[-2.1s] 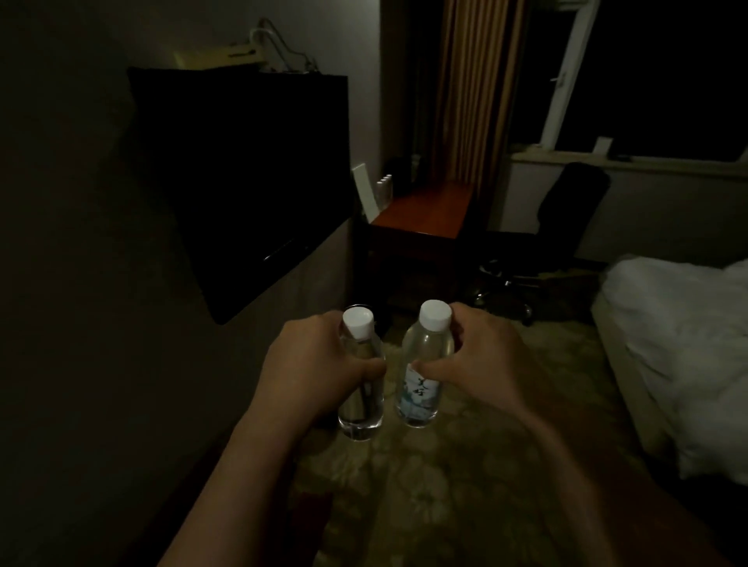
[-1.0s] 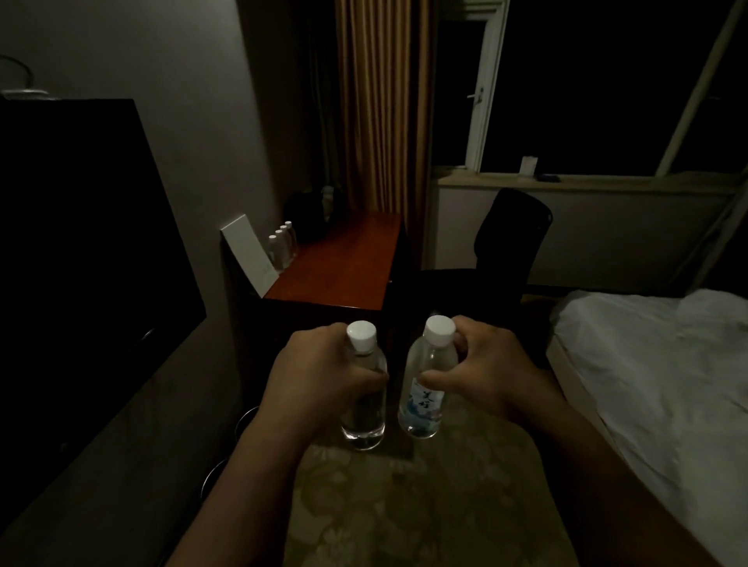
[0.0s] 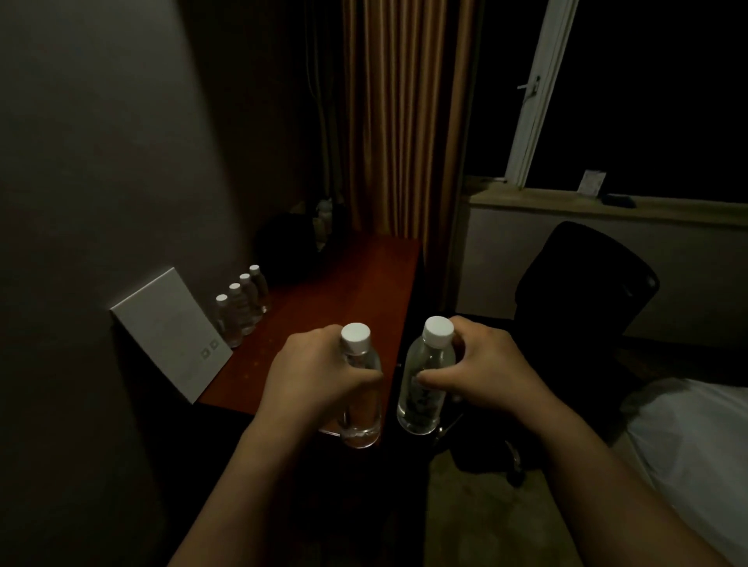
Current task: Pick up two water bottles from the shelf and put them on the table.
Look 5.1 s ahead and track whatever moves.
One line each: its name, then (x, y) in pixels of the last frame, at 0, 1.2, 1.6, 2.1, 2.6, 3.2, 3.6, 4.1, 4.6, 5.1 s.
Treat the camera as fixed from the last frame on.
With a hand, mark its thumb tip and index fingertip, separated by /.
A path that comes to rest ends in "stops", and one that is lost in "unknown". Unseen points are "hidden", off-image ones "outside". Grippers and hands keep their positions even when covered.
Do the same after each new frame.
clear water bottle with white cap: (359, 387) (322, 267) (307, 255) (291, 250) (282, 263) (273, 271) (269, 275) stops
clear water bottle with white cap: (427, 378) (339, 266) (326, 259) (299, 255) (287, 269) (279, 281) (272, 285) (271, 283) (266, 280) (266, 280)
left hand: (380, 373)/(355, 356) (332, 250)/(316, 251) (316, 239)/(301, 241) (297, 237)/(282, 236) (287, 251)/(276, 250) (278, 260)/(267, 260) (272, 265)/(261, 262) (272, 265)/(256, 261) (284, 245)/(264, 240) (311, 265)/(287, 264)
right hand: (418, 377)/(430, 341) (344, 249)/(337, 234) (329, 242)/(322, 230) (305, 236)/(296, 228) (289, 250)/(285, 248) (276, 262)/(276, 264) (275, 267)/(268, 264) (276, 266)/(264, 259) (289, 245)/(278, 241) (315, 261)/(294, 258)

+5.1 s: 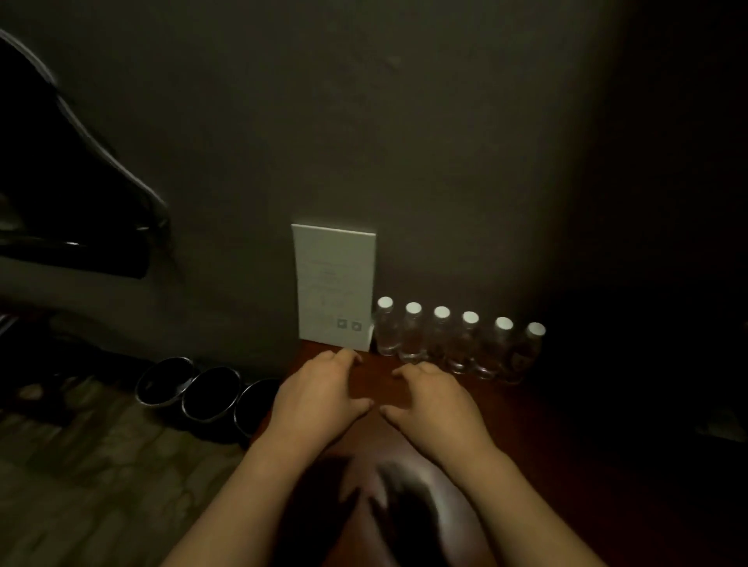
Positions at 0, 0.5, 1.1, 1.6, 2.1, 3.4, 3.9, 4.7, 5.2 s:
left hand: (376, 397)/(363, 352) outside outside outside outside outside outside outside outside
right hand: (377, 402)/(387, 360) outside outside outside outside outside outside outside outside

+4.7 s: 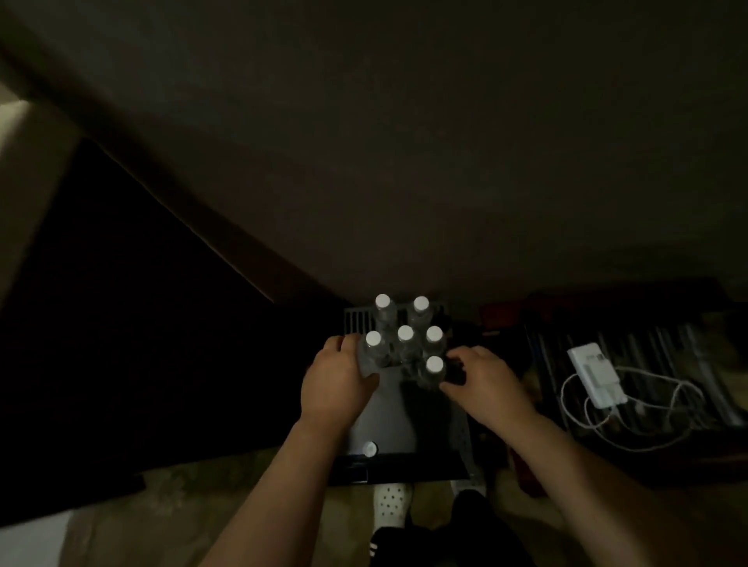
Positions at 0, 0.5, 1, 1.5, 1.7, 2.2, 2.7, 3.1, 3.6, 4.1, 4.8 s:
clear water bottle with white cap: (376, 352) (380, 346) (381, 348) (400, 353) (452, 337) outside hidden hidden hidden hidden hidden
clear water bottle with white cap: (431, 373) (432, 371) (433, 372) (467, 383) (526, 384) outside hidden hidden hidden hidden hidden
left hand: (375, 372)/(359, 333) (389, 355)/(371, 330) (388, 350)/(378, 335) (411, 364)/(399, 340) (476, 341)/(456, 310) unknown
right hand: (440, 386)/(447, 357) (420, 388)/(440, 355) (420, 375)/(437, 357) (452, 390)/(480, 371) (519, 396)/(552, 372) outside unknown

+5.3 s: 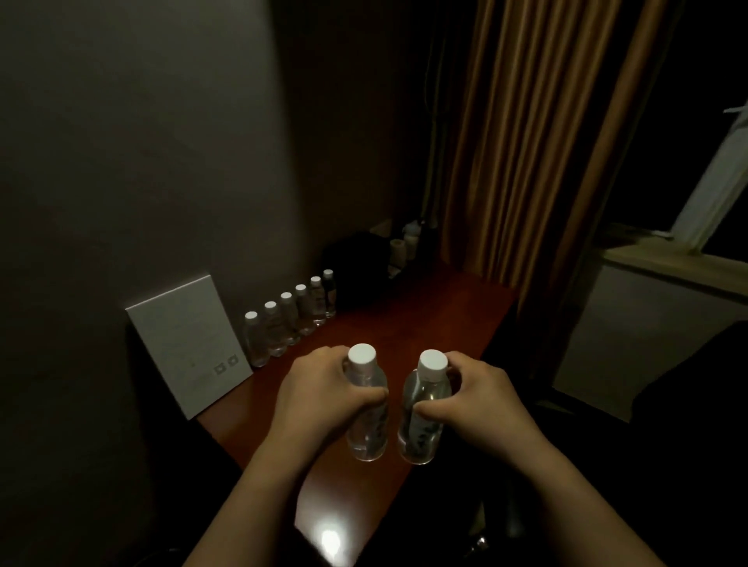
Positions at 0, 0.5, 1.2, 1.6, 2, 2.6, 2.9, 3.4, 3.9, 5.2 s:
clear water bottle with white cap: (366, 403) (345, 305) (339, 286) (337, 294) (335, 300) (332, 303) (328, 305) (301, 326) (291, 345) hidden
clear water bottle with white cap: (424, 408) (372, 298) (355, 275) (350, 281) (346, 280) (346, 281) (348, 276) (345, 279) (345, 279) hidden
left hand: (388, 390)/(365, 370) (356, 294)/(338, 293) (347, 283)/(334, 277) (345, 292)/(330, 287) (343, 298)/(329, 293) (339, 302)/(326, 297) (335, 304)/(322, 298) (308, 324)/(293, 318) (300, 341)/(280, 338) outside
right hand: (415, 408)/(424, 362) (369, 301)/(364, 281) (355, 279)/(350, 270) (347, 284)/(346, 282) (342, 285)/(344, 274) (342, 288)/(350, 275) (343, 286)/(350, 274) (329, 318)/(325, 311) (320, 320)/(314, 312) outside

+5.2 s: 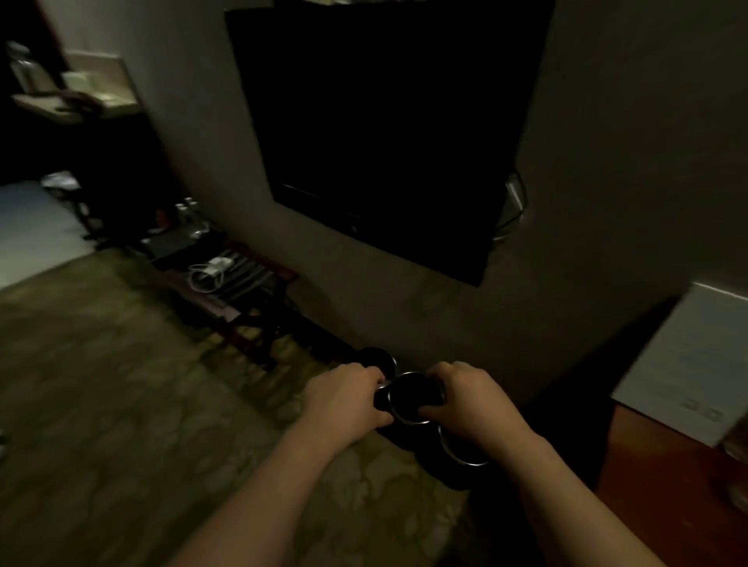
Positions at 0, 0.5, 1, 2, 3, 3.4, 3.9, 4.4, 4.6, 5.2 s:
clear water bottle with white cap: hidden hidden (191, 220) (191, 220) (191, 220) (192, 221) (188, 220) (176, 183) (169, 168) (131, 164)
clear water bottle with white cap: hidden hidden (194, 222) (194, 222) (194, 222) (194, 222) (191, 223) (173, 188) (165, 175) (120, 177)
left hand: (397, 414)/(385, 380) (198, 328)/(191, 309) (99, 234)/(87, 224) (89, 160)/(88, 156) (172, 194)/(179, 193) (186, 211)/(190, 210) (182, 210)/(184, 208) (165, 172)/(174, 167) (154, 158)/(165, 153) (106, 150)/(122, 148)
right hand: (419, 408)/(424, 373) (230, 328)/(232, 306) (131, 233)/(130, 218) (113, 170)/(120, 165) (175, 201)/(185, 201) (184, 216)/(194, 216) (182, 216)/(192, 214) (161, 178)/(175, 178) (152, 165)/(165, 163) (109, 165)/(115, 159)

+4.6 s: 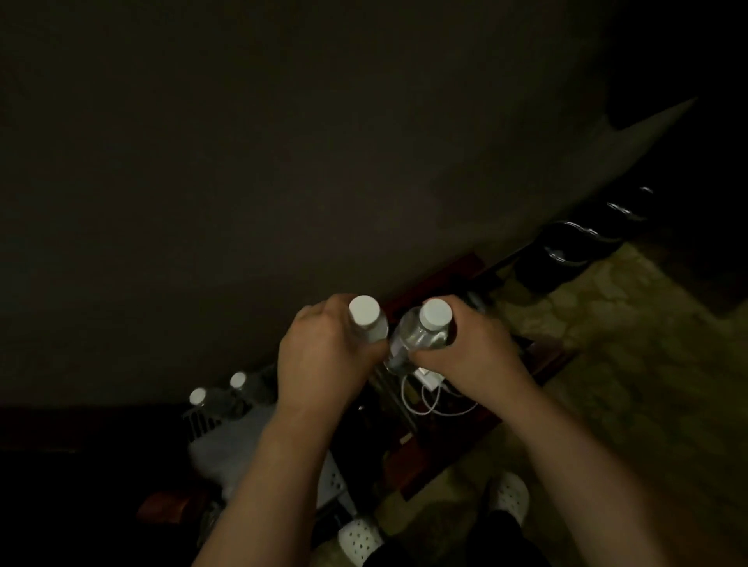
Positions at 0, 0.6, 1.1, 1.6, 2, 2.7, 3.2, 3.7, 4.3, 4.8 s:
clear water bottle with white cap: (367, 330) outside outside outside outside outside outside outside outside outside
clear water bottle with white cap: (418, 337) outside outside outside outside outside outside outside outside outside
left hand: (388, 336)/(361, 303) outside outside outside outside outside outside outside outside outside
right hand: (408, 354)/(421, 307) outside outside outside outside outside outside outside outside outside

